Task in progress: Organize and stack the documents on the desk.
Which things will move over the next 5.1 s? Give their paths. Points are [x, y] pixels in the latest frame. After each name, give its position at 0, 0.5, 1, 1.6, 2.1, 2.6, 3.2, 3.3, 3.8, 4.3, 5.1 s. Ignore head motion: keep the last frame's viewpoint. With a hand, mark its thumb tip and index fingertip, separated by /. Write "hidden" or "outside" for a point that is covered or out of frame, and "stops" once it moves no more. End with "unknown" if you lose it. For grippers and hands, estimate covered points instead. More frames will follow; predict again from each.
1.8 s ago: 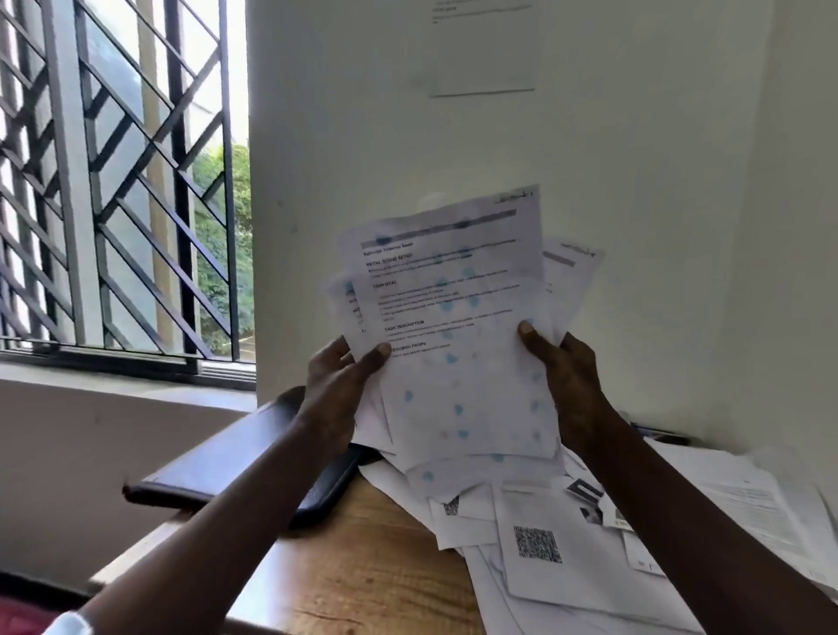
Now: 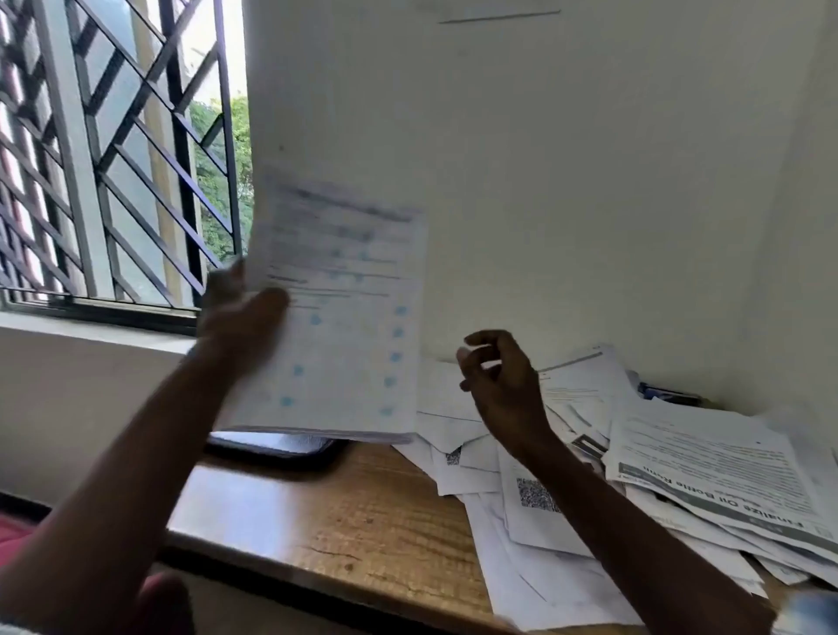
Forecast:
bunch of blue-spotted printed sheets: [334, 314] [272, 433] [267, 412] stops
sheet with blue heart and smiley stamps: [445, 399] [445, 399] [398, 384] [422, 377] [439, 380] [445, 392] [483, 310] [477, 304] [420, 306] [463, 302] [480, 389]
printed sheet with grey header bar: hidden hidden hidden hidden hidden hidden [507, 229] [532, 232] [564, 299] [598, 298] [587, 298]
left hand: [281, 298]/[264, 288] [237, 414]/[202, 358] [451, 409]/[457, 375] [449, 360]/[449, 359] [466, 415]/[454, 384] [447, 404]/[467, 403] [390, 292]/[391, 299] [420, 310]/[414, 315] [402, 327]/[378, 313] [433, 359]/[459, 335] [469, 435]/[492, 418]
right hand: [464, 347]/[468, 343] [420, 426]/[428, 410] [438, 433]/[465, 399] [467, 425]/[498, 386] [504, 417]/[518, 386] [518, 424]/[505, 390] [568, 341]/[564, 349] [564, 352]/[568, 351] [583, 367]/[595, 361] [618, 372]/[624, 363] [619, 373]/[624, 362]

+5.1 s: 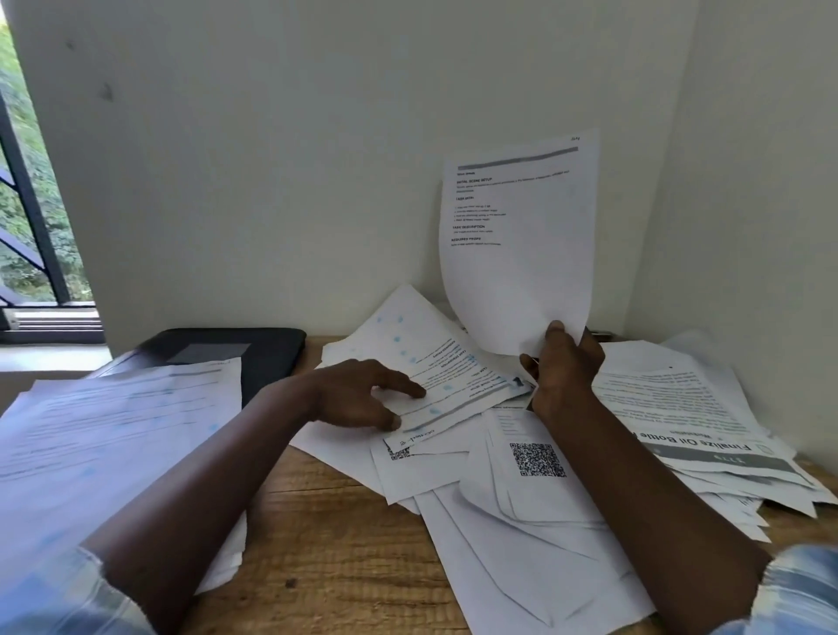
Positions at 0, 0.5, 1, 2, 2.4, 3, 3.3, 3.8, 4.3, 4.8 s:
sheet with blue heart and smiley stamps: [419, 367] [417, 374] [366, 346] [409, 280] [383, 322] [383, 322] [383, 322] [396, 321] [409, 319] [441, 366]
printed sheet with grey header bar: [517, 242] [494, 250] [454, 272] [367, 333] [364, 379] [324, 364] [313, 361] [331, 380] [375, 392] [359, 394]
left hand: [406, 419]/[428, 393] [402, 454]/[428, 394] [409, 432]/[407, 385] [309, 315]/[276, 276] [307, 372]/[294, 327] [439, 401]/[424, 374] [430, 388]/[412, 377] [420, 351]/[433, 361] [416, 368]/[424, 361] [435, 405]/[423, 366]
right hand: [556, 322]/[559, 309] [543, 326]/[546, 313] [519, 329]/[520, 318] [440, 349]/[444, 370] [449, 360]/[450, 355] [465, 352]/[471, 326] [478, 335]/[466, 317] [436, 371]/[440, 374] [467, 385]/[461, 366] [453, 377]/[469, 333]

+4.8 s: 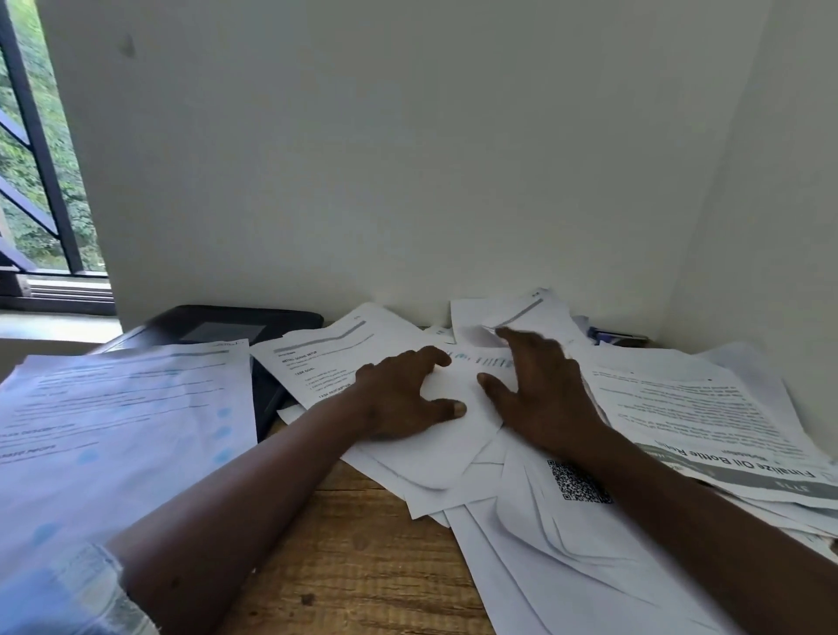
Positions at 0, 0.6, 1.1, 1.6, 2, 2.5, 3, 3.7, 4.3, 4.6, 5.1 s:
sheet with blue heart and smiley stamps: [478, 363] [463, 408] [450, 451] stops
printed sheet with grey header bar: [380, 386] [408, 383] [423, 324] [418, 367] [426, 381] [427, 367] [421, 412] [316, 234] [363, 262] [375, 276] [387, 272]
printed sheet headed Fold and Place Towels: [537, 321] [537, 321] [537, 321] [521, 323] [531, 320] [540, 312] [451, 354] [393, 332] [416, 367] [422, 382] [431, 383]
printed sheet with grey header bar: hidden hidden hidden hidden hidden hidden hidden [515, 324] [505, 326] [518, 330] [532, 246]
left hand: [461, 403]/[448, 360] [436, 396]/[394, 350] [387, 329]/[323, 307] [349, 336]/[345, 320] [360, 345]/[372, 328] [363, 337]/[384, 320] [412, 301]/[416, 337] [325, 329]/[269, 258] [344, 342]/[294, 266] [352, 348]/[316, 277] [357, 353]/[344, 282]
right hand: [482, 374]/[500, 327] [479, 377]/[504, 382] [512, 331]/[513, 351] [505, 352]/[515, 337] [515, 346]/[512, 333] [515, 344]/[514, 340] [418, 318]/[421, 330] [499, 368]/[517, 365] [524, 318]/[570, 313] [539, 329]/[576, 323] [600, 175]/[599, 173]

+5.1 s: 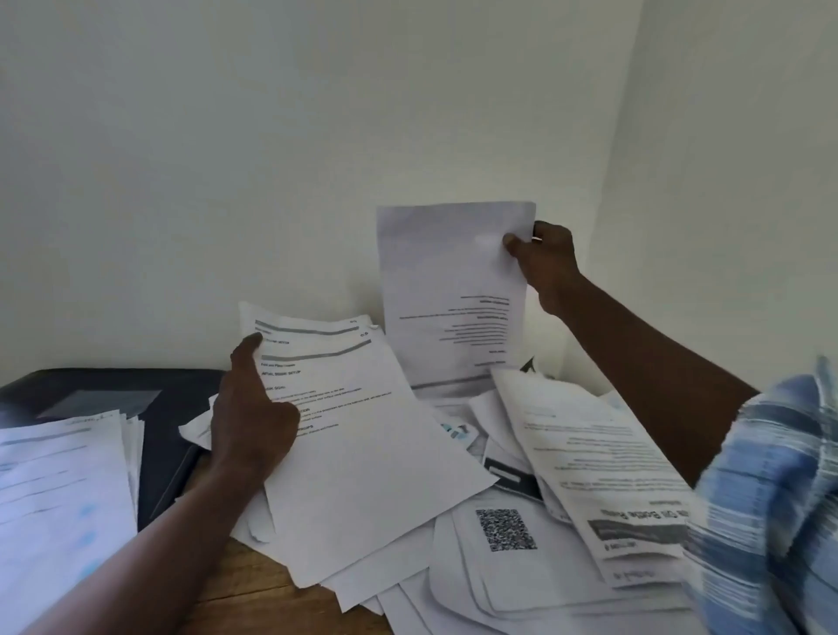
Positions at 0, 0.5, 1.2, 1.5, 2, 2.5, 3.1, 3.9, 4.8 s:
printed sheet with grey header bar: [310, 327] [303, 325] [330, 325] [334, 321] [352, 322] [340, 312] [354, 312] hidden [329, 216]
printed sheet headed Fold and Place Towels: [360, 445] [358, 482] [306, 484] [306, 491] [357, 463] [361, 456] [359, 456] [293, 361] [393, 375]
printed sheet with grey header bar: [452, 299] [448, 335] [443, 405] [443, 409] [486, 392] [465, 420] [469, 437] [540, 388] [508, 345]
left hand: [277, 416]/[262, 339] [281, 412]/[301, 362] [281, 411]/[315, 364] [282, 411]/[300, 346] [282, 406]/[280, 337] [286, 388]/[297, 364] [293, 381]/[309, 366] [219, 389]/[204, 369] [301, 338]/[303, 326]
right hand: [506, 238]/[505, 236] [529, 254]/[530, 254] [512, 345]/[512, 346] [521, 347]/[521, 353] [565, 370]/[582, 358] [459, 388]/[445, 332] [391, 433]/[391, 387] [518, 268]/[537, 248] [447, 210]/[418, 217]

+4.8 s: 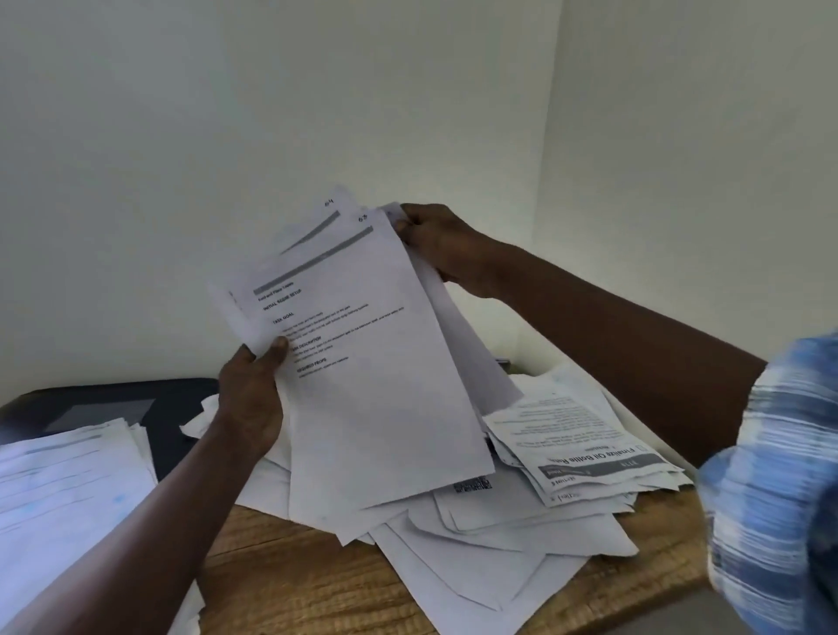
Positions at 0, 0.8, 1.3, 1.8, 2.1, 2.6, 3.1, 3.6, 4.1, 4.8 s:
printed sheet with grey header bar: [301, 236] [336, 173] [254, 231] hidden hidden hidden hidden hidden hidden hidden
printed sheet headed Fold and Place Towels: [367, 367] [393, 331] [366, 323] [331, 343] [334, 399] [331, 365] [347, 404] [353, 412] [355, 412] [381, 415]
printed sheet with grey header bar: [458, 334] [285, 254] hidden hidden hidden hidden hidden hidden hidden hidden
printed sheet with blue dots: hidden hidden hidden hidden hidden [580, 422] [556, 435] [542, 414] [537, 417] [537, 421]
sheet titled Finalize Oil Bottle Refill: [570, 439] [570, 439] [570, 439] [569, 430] [574, 432] [525, 412] [466, 388] stops
left hand: [285, 341]/[285, 331] [330, 315]/[274, 269] [318, 310]/[298, 286] [281, 331]/[259, 314] [296, 380]/[285, 361] [289, 356]/[271, 332] [313, 383]/[298, 363] [317, 389]/[301, 372] [316, 387]/[299, 371] [341, 392]/[325, 371]
right hand: [401, 228]/[378, 234] [446, 330]/[451, 315] [432, 329]/[444, 309] [444, 381]/[446, 367] [468, 417]/[478, 390] [440, 408]/[436, 401] [504, 405]/[498, 395] [513, 444]/[496, 431] [528, 431]/[573, 419] [530, 432]/[581, 417]

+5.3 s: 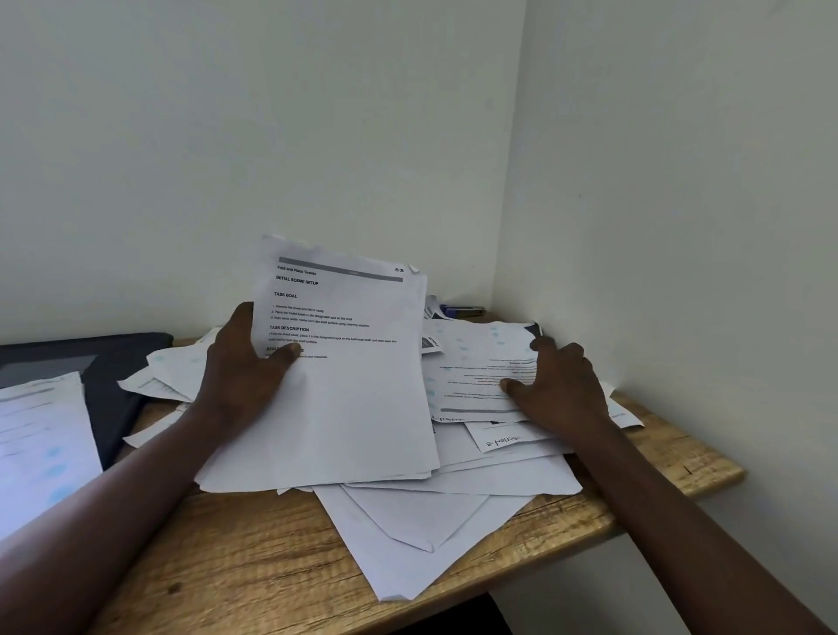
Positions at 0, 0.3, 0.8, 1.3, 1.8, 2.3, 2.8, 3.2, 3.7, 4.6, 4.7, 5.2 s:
printed sheet headed Fold and Place Towels: [334, 369] [328, 398] [321, 436] stops
printed sheet with blue dots: [482, 369] [485, 348] [428, 211] [299, 284] [262, 380] [229, 393] stops
sheet with photos and QR code: hidden [508, 382] [508, 382] [508, 382] [520, 372] [543, 375] [496, 315] [494, 317] [470, 315] [481, 340] stops
sheet with photos and text: hidden hidden hidden hidden hidden hidden [533, 380] [537, 378] [528, 378] [517, 370] [518, 369] [523, 380]
bunch of sheets with large QR code: [458, 452] [458, 452] [458, 452] [458, 452] [458, 452] [458, 452] [458, 452] [458, 452] [458, 452] [480, 440] [482, 440] [479, 426]
left hand: [296, 345]/[279, 318] [284, 368]/[260, 316] [308, 289]/[288, 189] [226, 205]/[237, 170] [236, 358]/[229, 327] [530, 432]/[520, 371] [443, 337]/[454, 299] [449, 341]/[454, 317] [444, 347]/[439, 325] [505, 422]/[482, 390] [512, 434]/[485, 389] [503, 426]/[480, 397]
right hand: [504, 382]/[537, 345] [546, 337]/[554, 316] [515, 229]/[508, 210] [451, 187]/[455, 176] [494, 422]/[488, 385] [571, 376]/[567, 355] [597, 372]/[604, 365] [565, 389]/[580, 374] [544, 409]/[545, 391] [513, 371]/[545, 356] [518, 369]/[545, 348] [535, 362]/[540, 356]

